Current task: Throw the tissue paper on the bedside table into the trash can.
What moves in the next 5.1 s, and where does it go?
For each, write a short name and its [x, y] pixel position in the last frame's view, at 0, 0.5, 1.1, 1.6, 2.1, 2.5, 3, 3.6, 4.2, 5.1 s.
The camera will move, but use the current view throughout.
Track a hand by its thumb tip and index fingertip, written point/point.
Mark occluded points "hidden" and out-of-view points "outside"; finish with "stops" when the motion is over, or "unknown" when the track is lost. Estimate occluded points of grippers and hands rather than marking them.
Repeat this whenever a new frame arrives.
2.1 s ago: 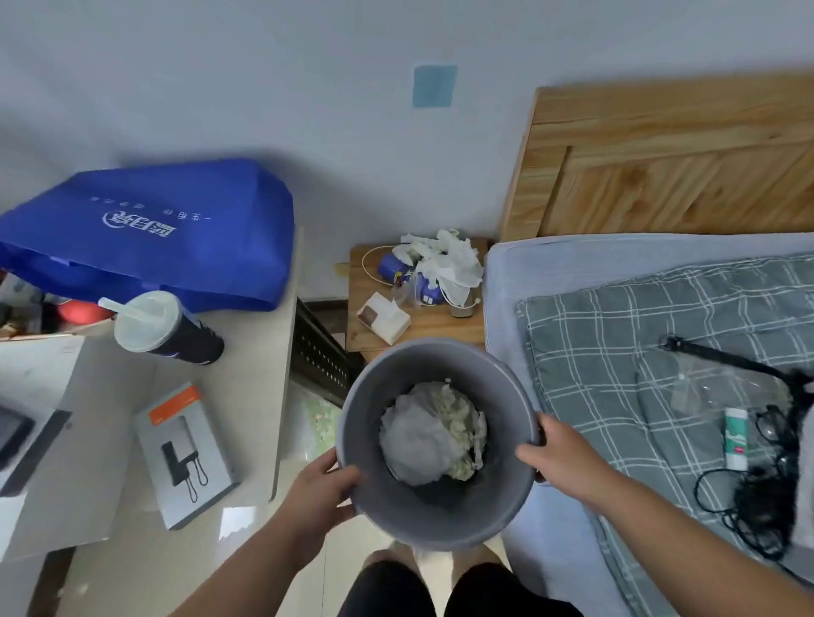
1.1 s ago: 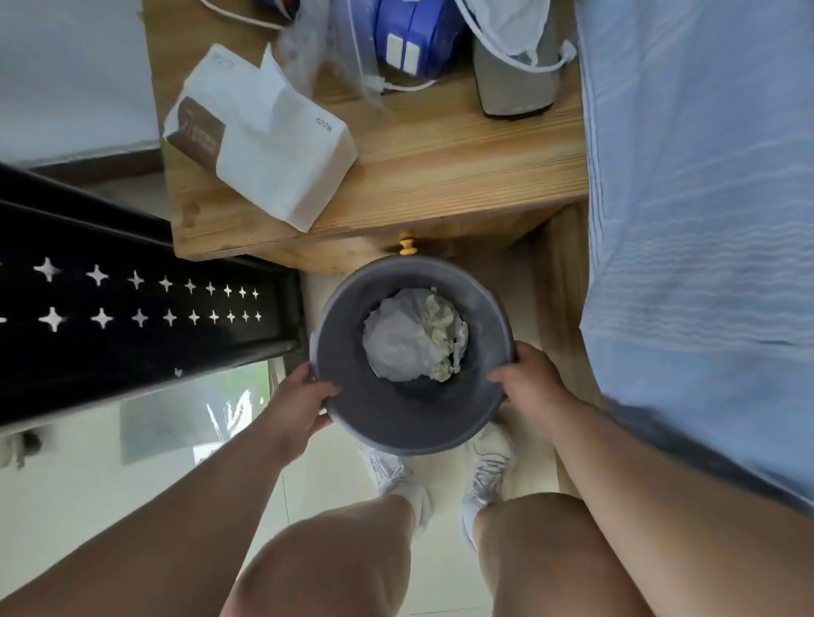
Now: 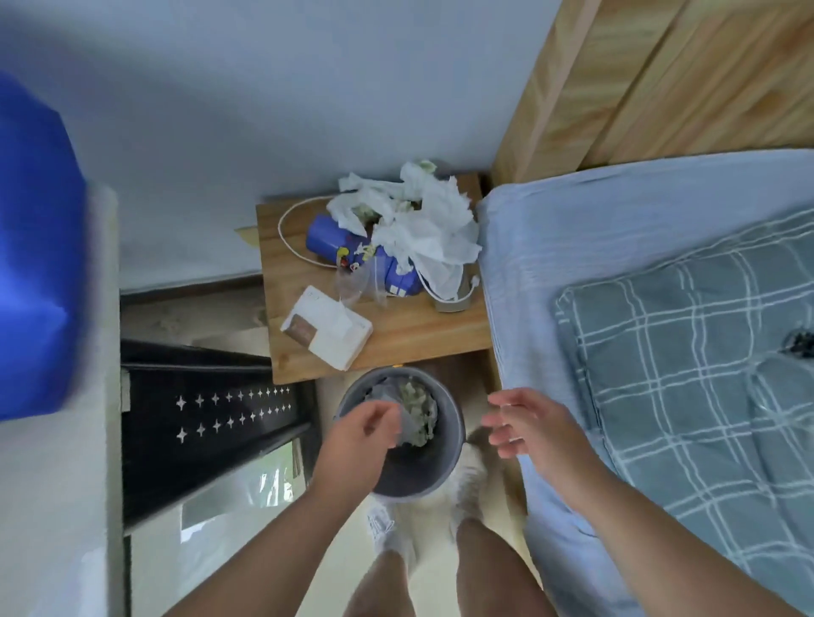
small white tissue: [410, 237] [410, 237] [514, 225] [515, 283] [442, 413] [432, 410] hidden hidden hidden hidden
wide white tissue: [439, 268] [439, 268] [427, 254] [453, 256] [392, 439] [390, 428] [408, 400] [408, 400] [408, 400] hidden
large crumpled white tissue: [449, 218] [449, 218] [449, 218] [449, 218] [449, 218] [449, 218] [449, 218] [440, 210] [450, 208] [442, 413]
clear plastic zip bag: [361, 280] [361, 280] [361, 280] [361, 280] [361, 280] [361, 280] [361, 280] [371, 279] [369, 265] [356, 440]
left hand: [393, 409]/[405, 411] [402, 252]/[406, 239] [437, 249]/[408, 212] [423, 244]/[425, 245] [362, 442]/[367, 446] [373, 451]/[375, 444] [398, 372]/[402, 373] [351, 268]/[355, 250] [352, 259]/[365, 270] [343, 442]/[355, 449]
right hand: [504, 415]/[490, 407] [444, 254]/[452, 216] [508, 228]/[504, 228] [513, 289]/[506, 290] [440, 412]/[448, 421] [431, 426]/[429, 416] [444, 351]/[439, 356] [437, 232]/[444, 199] [470, 217]/[462, 214] [456, 428]/[440, 418]

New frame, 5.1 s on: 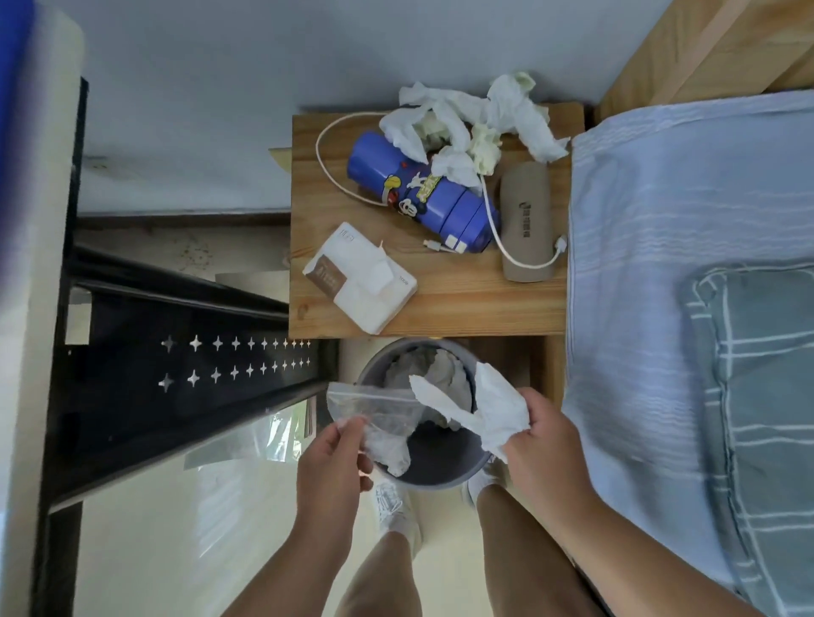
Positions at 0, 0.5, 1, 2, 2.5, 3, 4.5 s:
large crumpled white tissue: [490, 407] [451, 383] [451, 383] [451, 383] [451, 383] hidden hidden
clear plastic zip bag: [378, 420] [406, 431] [409, 416] [417, 384] [417, 384] hidden hidden
white and pale green tissue wad: [519, 112] [519, 112] [519, 112] [518, 91] [572, 155] [479, 399] [451, 385]
crumpled white tissue: [406, 130] [406, 130] [406, 130] [409, 123] [436, 242] [401, 415] [419, 419]
left hand: [362, 422]/[375, 434] [401, 444]/[404, 438] [470, 328]/[466, 362] [410, 114]/[415, 107] [422, 230]/[435, 222] [388, 408]/[398, 408] [432, 125]/[420, 107]
right hand: [508, 431]/[490, 416] [466, 438]/[472, 407] [507, 287]/[500, 272] [540, 118]/[542, 137] [568, 193]/[574, 217] [488, 428]/[485, 442] [494, 119]/[500, 99]

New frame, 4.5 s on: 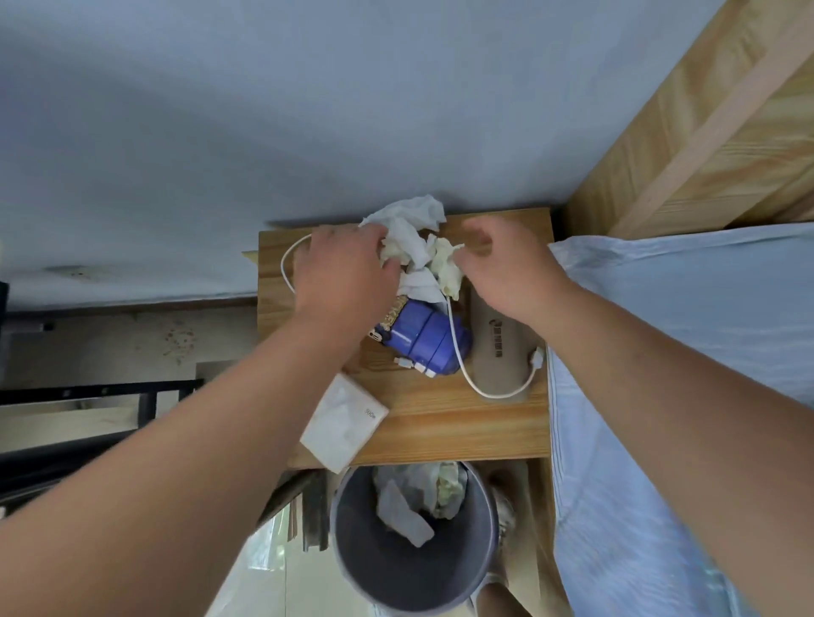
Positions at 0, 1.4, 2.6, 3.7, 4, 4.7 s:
small pale yellow tissue: [393, 252] [370, 543] hidden hidden hidden hidden
crumpled pale yellow tissue: [446, 265] [480, 529] [434, 505] stops
long white tissue: [410, 211] [410, 211] [410, 211] [356, 205] [316, 329] [357, 540]
twisted white tissue: [417, 270] [417, 270] [417, 270] [437, 272] [421, 295] [437, 525]
left hand: [392, 255]/[381, 233] [362, 580]/[358, 615] [407, 281]/[414, 282] [350, 217]/[350, 222] [312, 326]/[320, 334] [353, 520]/[360, 538]
right hand: [454, 249]/[461, 222] [489, 584]/[487, 539] [473, 289]/[469, 266] [452, 246]/[460, 254] [413, 294]/[419, 288] [437, 533]/[438, 497]

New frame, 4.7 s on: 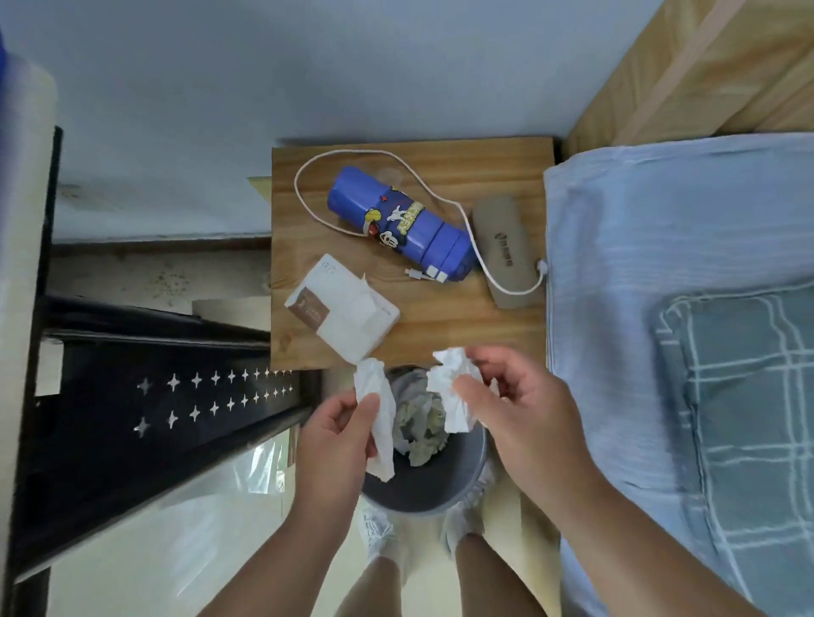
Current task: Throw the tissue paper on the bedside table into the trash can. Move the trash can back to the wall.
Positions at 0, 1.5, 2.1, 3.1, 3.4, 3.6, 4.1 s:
gray plastic trash can: [420, 441] [411, 505] hidden hidden hidden hidden hidden
left hand: [372, 398]/[379, 411] [321, 519]/[326, 493] unknown
right hand: [458, 379]/[459, 351] [509, 516]/[505, 515] unknown

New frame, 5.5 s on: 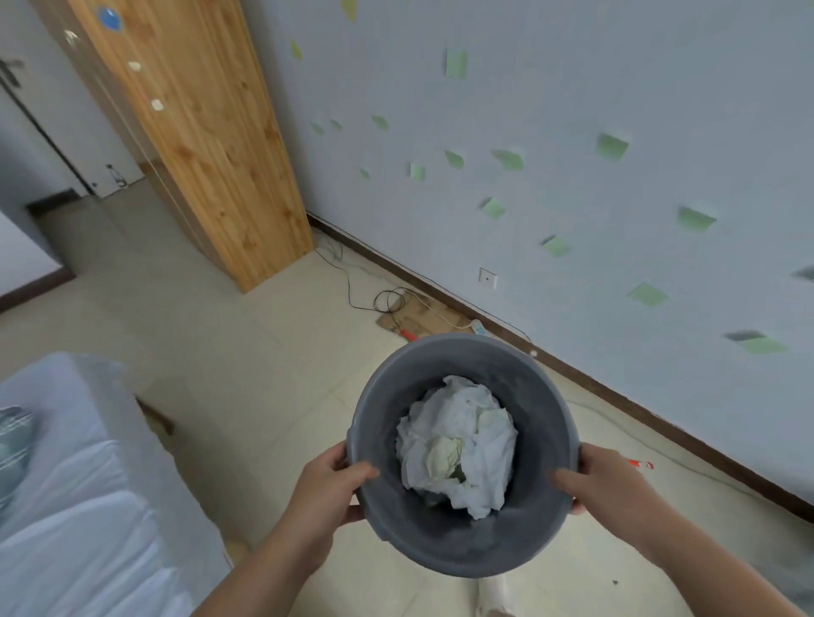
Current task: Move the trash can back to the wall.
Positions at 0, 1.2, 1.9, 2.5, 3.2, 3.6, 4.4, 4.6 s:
gray plastic trash can: [463, 454] [143, 221] [41, 187] outside outside outside outside outside
left hand: [376, 476]/[385, 449] [94, 242]/[96, 239] [6, 205]/[4, 202] outside outside outside outside outside
right hand: [555, 485]/[554, 489] [187, 210]/[201, 217] [84, 177]/[81, 178] [0, 157]/[5, 160] outside outside outside/[1, 271] outside/[0, 267]

